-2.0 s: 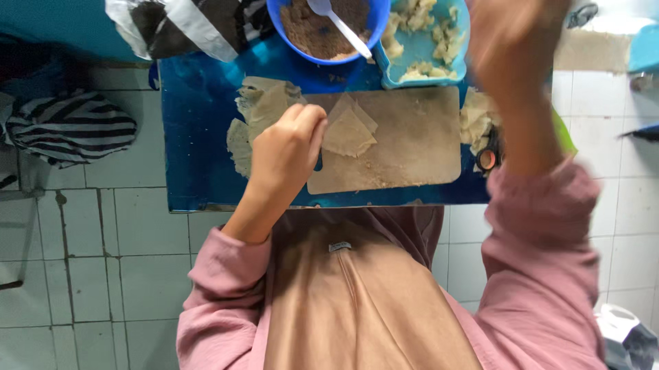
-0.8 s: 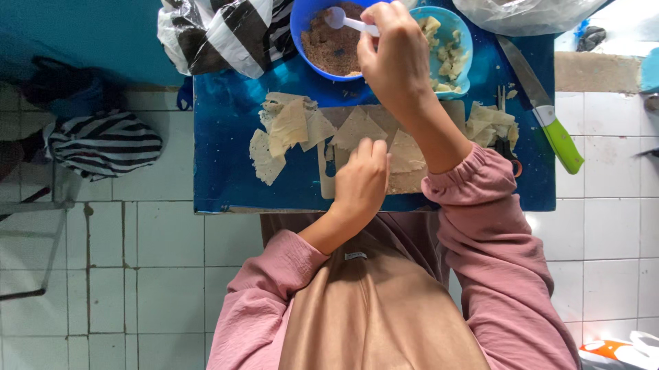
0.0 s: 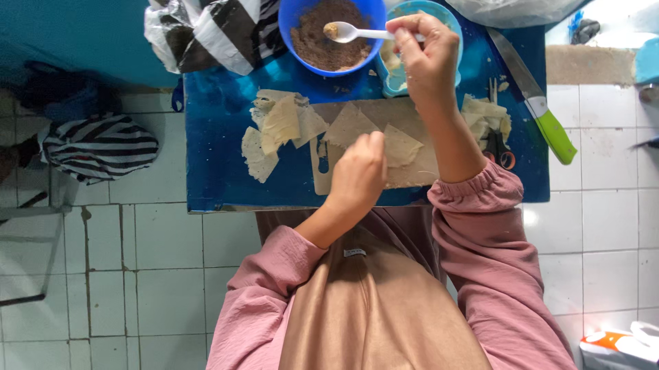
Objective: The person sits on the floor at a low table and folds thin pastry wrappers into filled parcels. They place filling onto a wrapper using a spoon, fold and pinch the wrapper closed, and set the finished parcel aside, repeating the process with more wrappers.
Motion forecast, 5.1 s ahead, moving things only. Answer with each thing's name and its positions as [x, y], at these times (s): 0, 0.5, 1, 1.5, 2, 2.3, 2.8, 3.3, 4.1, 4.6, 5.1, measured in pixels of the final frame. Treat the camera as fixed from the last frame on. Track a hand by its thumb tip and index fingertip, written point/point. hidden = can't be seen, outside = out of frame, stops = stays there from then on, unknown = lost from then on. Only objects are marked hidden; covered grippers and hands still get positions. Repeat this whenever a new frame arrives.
white plastic spoon: [371, 34] [429, 153] [426, 164] [380, 44] [365, 31] stops
left hand: [379, 154]/[377, 147] [380, 158]/[381, 142] [386, 158]/[383, 138] [393, 158]/[389, 146] [392, 157]/[388, 150] [393, 158]/[390, 146] [392, 164]/[391, 154] [393, 153]/[388, 149] [387, 150]/[390, 143] [387, 157]/[394, 143] [386, 158]/[386, 152]
right hand: [399, 29]/[389, 27] [468, 164]/[461, 156] [466, 178]/[460, 171] [424, 52]/[413, 43] [409, 151]/[418, 146] [413, 146]/[412, 137] [413, 169]/[402, 153] [402, 157]/[404, 152] [402, 152]/[402, 148] [403, 159]/[403, 146] [405, 159]/[405, 150]

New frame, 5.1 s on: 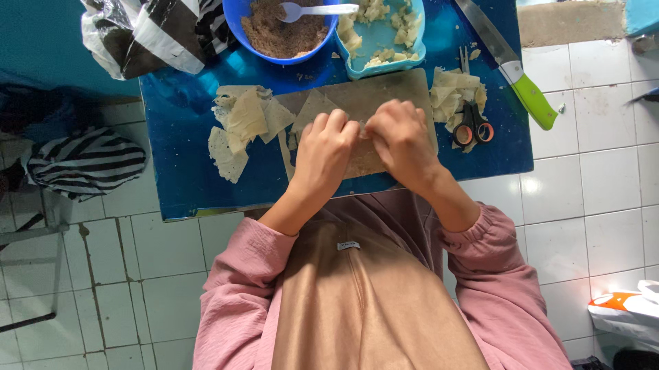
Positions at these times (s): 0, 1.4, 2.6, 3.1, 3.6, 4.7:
white plastic spoon: [316, 10] [316, 10] outside [313, 11] [366, 136] [302, 15]
thin triangular pastry wrapper: [314, 106] [314, 106] [334, 117] [330, 125] [330, 125] [329, 120]
left hand: [354, 139]/[352, 133] [308, 120]/[295, 111] [321, 120]/[316, 107] [312, 128]/[306, 109] [315, 136]/[306, 112] [325, 131]/[319, 125]

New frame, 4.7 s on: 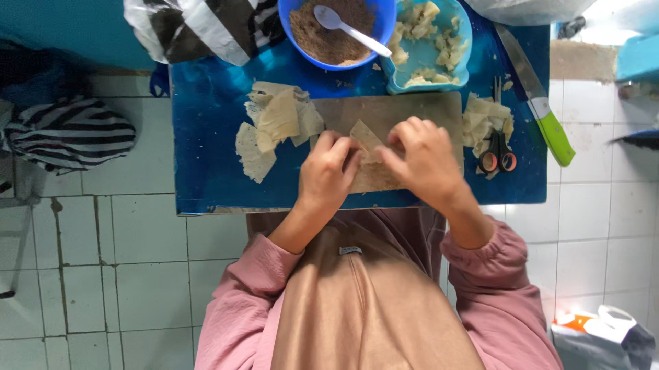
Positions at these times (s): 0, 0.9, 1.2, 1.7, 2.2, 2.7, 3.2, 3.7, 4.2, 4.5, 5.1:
thin triangular pastry wrapper: [364, 142] [363, 141] [363, 144] [365, 143] [361, 141] [368, 137] [361, 127] [357, 114] hidden hidden hidden
bunch of thin pastry wrappers: [277, 117] [277, 117] [277, 117] [277, 117] [277, 117] [277, 117] [277, 117] [277, 117] [277, 117] [277, 117] [264, 106]
left hand: [360, 153]/[355, 147] [361, 157]/[361, 148] [356, 168]/[356, 156] [357, 156]/[355, 150] [358, 139]/[358, 131] [359, 145]/[361, 137] [346, 144]/[356, 112] [319, 150]/[312, 120] [262, 147]/[249, 125] [247, 140]/[237, 123] [239, 148]/[255, 133]
right hand: [381, 141]/[393, 141] [376, 154]/[371, 148] [373, 156]/[373, 151] [375, 157]/[375, 151] [372, 153]/[373, 143] [375, 152]/[372, 139] [373, 137]/[369, 120] [358, 119]/[364, 111] [489, 4]/outside [423, 26]/[423, 24] [280, 131]/[279, 125]

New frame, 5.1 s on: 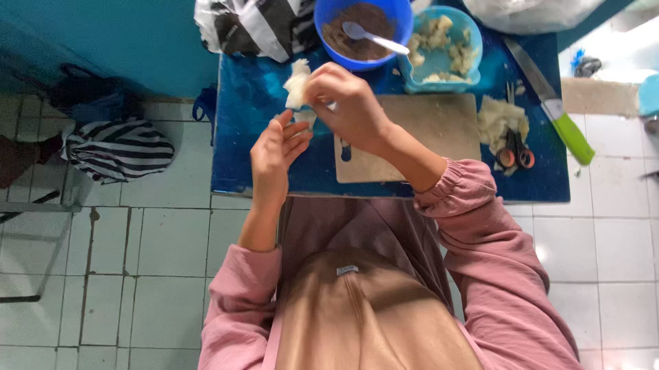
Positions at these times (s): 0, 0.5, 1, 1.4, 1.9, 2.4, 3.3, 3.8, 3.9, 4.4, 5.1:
bunch of thin pastry wrappers: [299, 86] [307, 127] [297, 119] [315, 122] [353, 131] [363, 115] [353, 134] [385, 174] [372, 181] [354, 119] [353, 122]
thin triangular pastry wrapper: hidden hidden hidden hidden hidden [382, 110] [388, 82] stops
left hand: [274, 124]/[288, 114] [304, 125]/[306, 110] [304, 111]/[308, 100] [309, 119]/[319, 109] [347, 137]/[357, 124] [363, 124]/[360, 117] [368, 139]/[371, 133] [378, 169]/[384, 167] [379, 161]/[382, 159] [374, 119]/[369, 118] [369, 110]/[369, 105]
right hand: [311, 105]/[311, 99] [328, 133]/[327, 118] [355, 117]/[355, 110] [375, 112]/[369, 106] [363, 136]/[365, 126] [401, 110]/[397, 97] [403, 139]/[398, 97] [397, 104]/[392, 93] [387, 101]/[385, 91] [399, 108]/[396, 80] [381, 120]/[370, 112]

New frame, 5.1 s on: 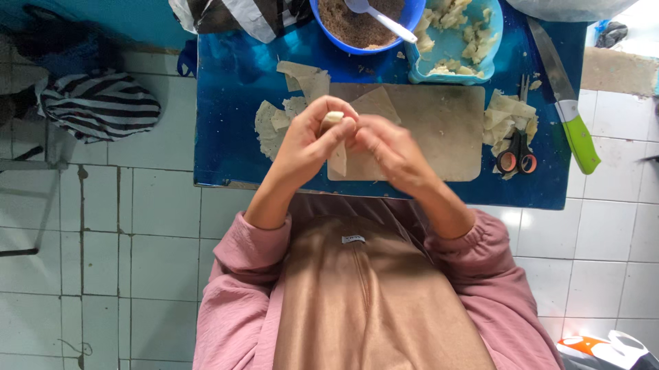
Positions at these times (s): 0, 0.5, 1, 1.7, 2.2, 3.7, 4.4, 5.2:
small torn wrapper scrap: hidden hidden hidden [359, 151] [372, 165] [433, 120] hidden hidden
left hand: [350, 125]/[351, 118] [347, 137]/[344, 117] [306, 113]/[325, 101] [348, 153]/[353, 145] [304, 127]/[307, 115] [351, 131]/[343, 122] [343, 138]/[339, 129] [350, 142]/[346, 122]
right hand: [363, 133]/[353, 122] [382, 130]/[382, 126] [376, 115]/[378, 107] [375, 144]/[377, 129] [389, 165]/[391, 155] [442, 93]/[446, 72] [409, 122]/[398, 110] [408, 130]/[396, 118]

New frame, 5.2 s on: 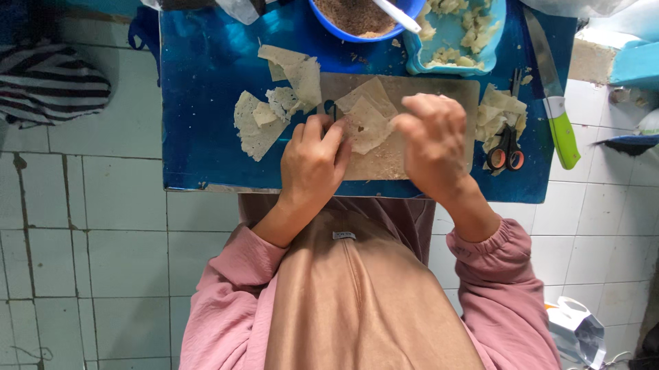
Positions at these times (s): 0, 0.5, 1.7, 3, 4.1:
small torn wrapper scrap: hidden [435, 116] [392, 142] hidden [362, 123]
left hand: [347, 141]/[344, 121] [351, 144]/[345, 122] [390, 157]/[392, 129] [371, 168]/[368, 131] [369, 166]/[366, 131]
right hand: [408, 129]/[397, 118] [439, 125]/[454, 106] [406, 159]/[451, 102] [411, 134]/[444, 92] [461, 57]/[443, 22]

